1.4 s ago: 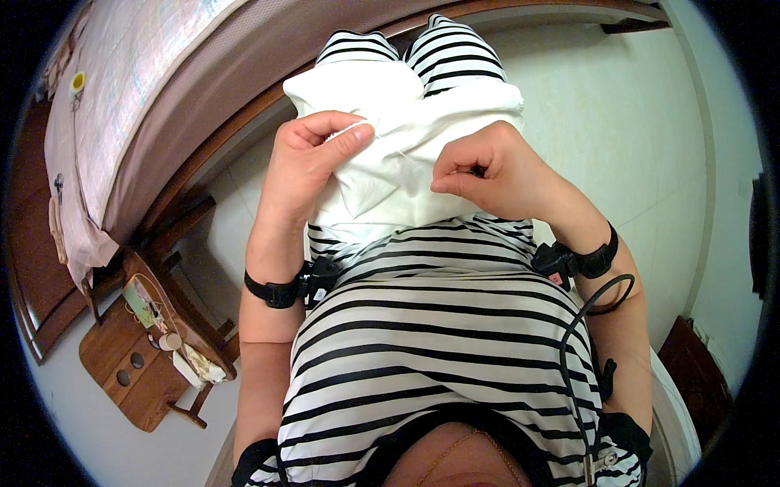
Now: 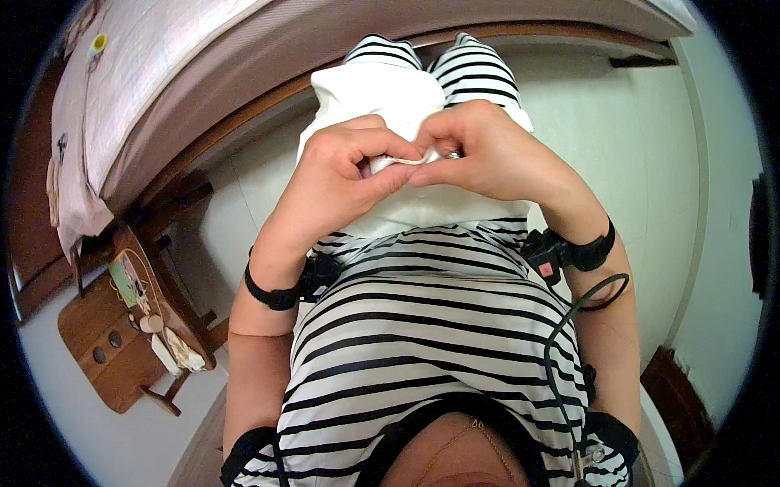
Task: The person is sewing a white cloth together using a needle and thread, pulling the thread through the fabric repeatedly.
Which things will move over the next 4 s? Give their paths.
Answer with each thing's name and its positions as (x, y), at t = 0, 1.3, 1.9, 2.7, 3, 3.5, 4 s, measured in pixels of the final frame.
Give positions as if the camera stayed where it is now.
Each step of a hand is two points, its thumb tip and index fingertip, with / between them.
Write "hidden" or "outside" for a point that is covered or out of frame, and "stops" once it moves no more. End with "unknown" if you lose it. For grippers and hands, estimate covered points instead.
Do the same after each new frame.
white and peach cloth: (396, 128) (507, 248) (364, 168) (423, 125) (410, 145) (417, 158) (410, 160)
left hand: (410, 174)/(406, 159) (359, 265)/(350, 236) (285, 236)/(290, 230) (317, 230)/(312, 226) (323, 215)/(319, 210) (339, 234)/(332, 226) (309, 223)/(310, 220)

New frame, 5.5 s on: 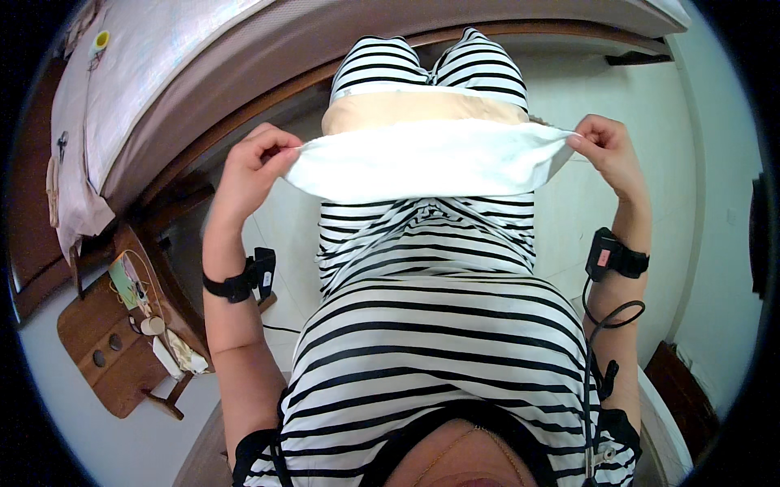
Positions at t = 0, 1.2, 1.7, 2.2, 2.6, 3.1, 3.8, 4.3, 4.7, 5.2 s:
white and peach cloth: (429, 140) (441, 141) (437, 144) (442, 143) (443, 144) (448, 144) (456, 147) (466, 148) (467, 147) (482, 147)
left hand: (295, 154)/(296, 147) (404, 123)/(402, 109) (399, 137)/(407, 123) (416, 121)/(416, 108) (424, 121)/(419, 108) (433, 118)/(426, 107) (433, 118)/(430, 112) (441, 134)/(436, 117) (440, 141)/(432, 131) (411, 155)/(418, 141)
right hand: (570, 140)/(578, 146) (494, 128)/(485, 106) (483, 133)/(483, 126) (482, 125)/(482, 115) (484, 122)/(479, 108) (488, 123)/(494, 119) (523, 131)/(529, 124) (550, 141)/(538, 124) (541, 132)/(543, 127) (592, 180)/(600, 180)

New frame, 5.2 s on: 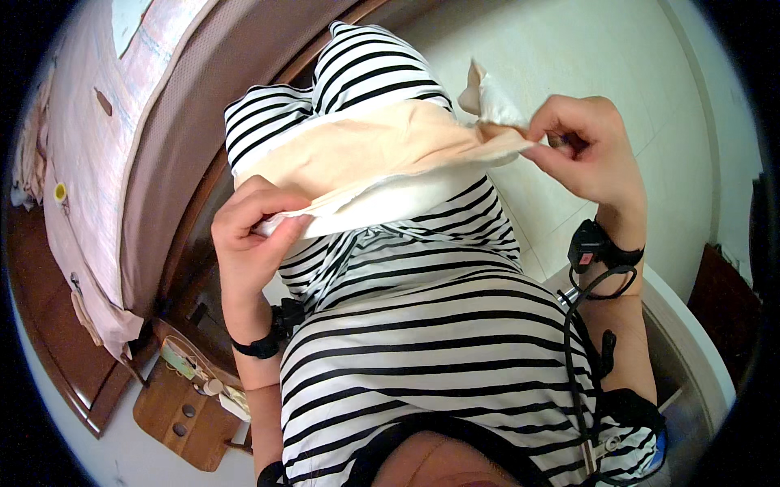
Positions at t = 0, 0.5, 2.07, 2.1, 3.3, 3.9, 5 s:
white and peach cloth: (378, 168) (368, 167) (340, 181) (342, 177) (326, 143) (307, 152) (321, 149)
left hand: (305, 216)/(302, 203) (311, 197)/(306, 189) (312, 289)/(306, 281) (304, 277)/(298, 270) (250, 231)/(244, 224) (232, 215)/(228, 199) (308, 224)/(305, 206)
right hand: (529, 150)/(540, 145) (482, 143)/(485, 132) (500, 194)/(500, 196) (496, 191)/(499, 189) (481, 72)/(481, 63) (378, 151)/(354, 131) (396, 171)/(399, 165)

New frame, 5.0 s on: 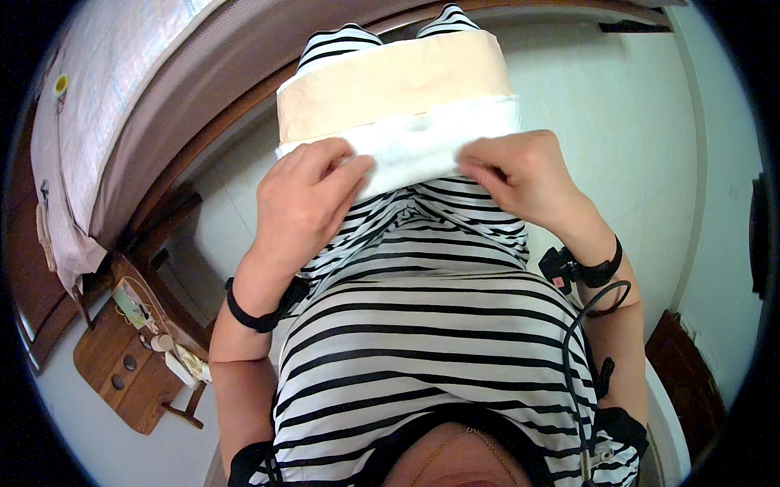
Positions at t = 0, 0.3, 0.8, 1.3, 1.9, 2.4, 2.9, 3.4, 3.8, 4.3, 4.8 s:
white and peach cloth: (400, 116) (400, 115) (398, 116) (397, 118) (415, 113) (434, 115) (440, 107) (455, 105) (467, 102) (464, 101) (449, 104)
left hand: (359, 189)/(366, 168) (352, 166)/(364, 144) (315, 134)/(315, 116) (334, 150)/(330, 128) (375, 142)/(358, 120) (417, 134)/(405, 126) (431, 125)/(420, 115) (447, 121)/(437, 115) (457, 113)/(450, 111) (452, 117)/(443, 111) (425, 127)/(425, 116)
right hand: (469, 165)/(473, 159) (472, 156)/(469, 142) (485, 111)/(483, 98) (470, 124)/(470, 116) (499, 121)/(493, 98) (484, 122)/(480, 103) (490, 110)/(480, 101) (501, 122)/(486, 113) (497, 128)/(491, 120) (497, 122)/(497, 123) (490, 132)/(489, 132)

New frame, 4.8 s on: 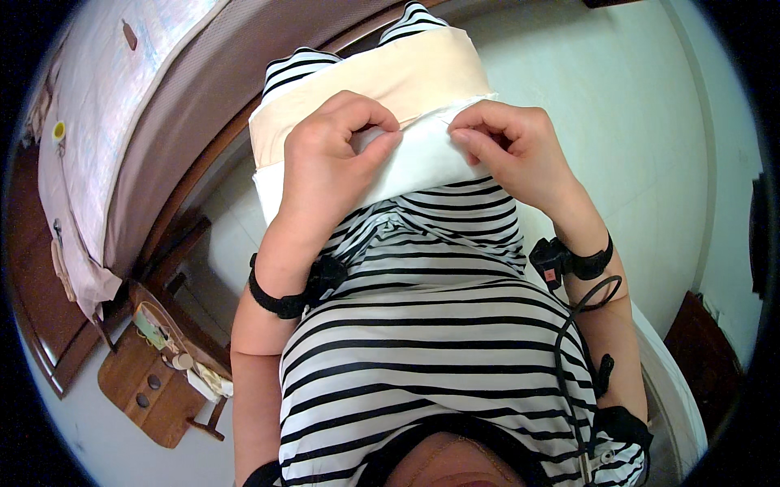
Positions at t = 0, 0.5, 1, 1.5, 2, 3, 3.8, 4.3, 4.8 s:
white and peach cloth: (408, 112) (409, 110) (409, 111) (376, 112) (376, 112) (376, 112) (400, 106) stops
left hand: (390, 139)/(388, 128) (393, 136)/(392, 118) (397, 129)/(396, 108) (392, 255)/(416, 242) (344, 114)/(341, 120) (383, 119)/(378, 114) (393, 132)/(379, 117) (380, 125)/(372, 113) (382, 124)/(377, 116)

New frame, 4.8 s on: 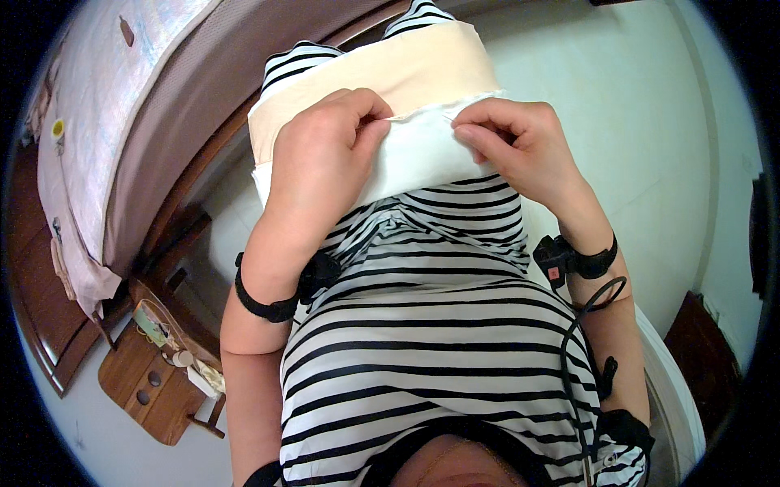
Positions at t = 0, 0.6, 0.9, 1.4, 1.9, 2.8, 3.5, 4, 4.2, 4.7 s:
white and peach cloth: (405, 110) (422, 109) (427, 109) (435, 105) (426, 119) (433, 127) (430, 133) (431, 136) (431, 134) (423, 138)
sewing needle with thread: (448, 119) (448, 110) (449, 116) (449, 117) (448, 139) (473, 152) (457, 151) (464, 157) (462, 151) (455, 156)
left hand: (384, 126)/(378, 118) (414, 128)/(403, 120) (422, 127)/(411, 119) (431, 129)/(422, 118) (423, 150)/(419, 137) (435, 153)/(431, 146) (430, 159)/(426, 150) (435, 162)/(429, 153) (433, 160)/(427, 152) (427, 164)/(422, 155)
right hand: (462, 132)/(462, 132) (470, 124)/(463, 113) (471, 126)/(464, 119) (470, 126)/(464, 122) (458, 141)/(452, 141) (479, 161)/(463, 154) (463, 152)/(453, 153) (475, 165)/(459, 160) (470, 159)/(458, 156) (461, 161)/(451, 161)

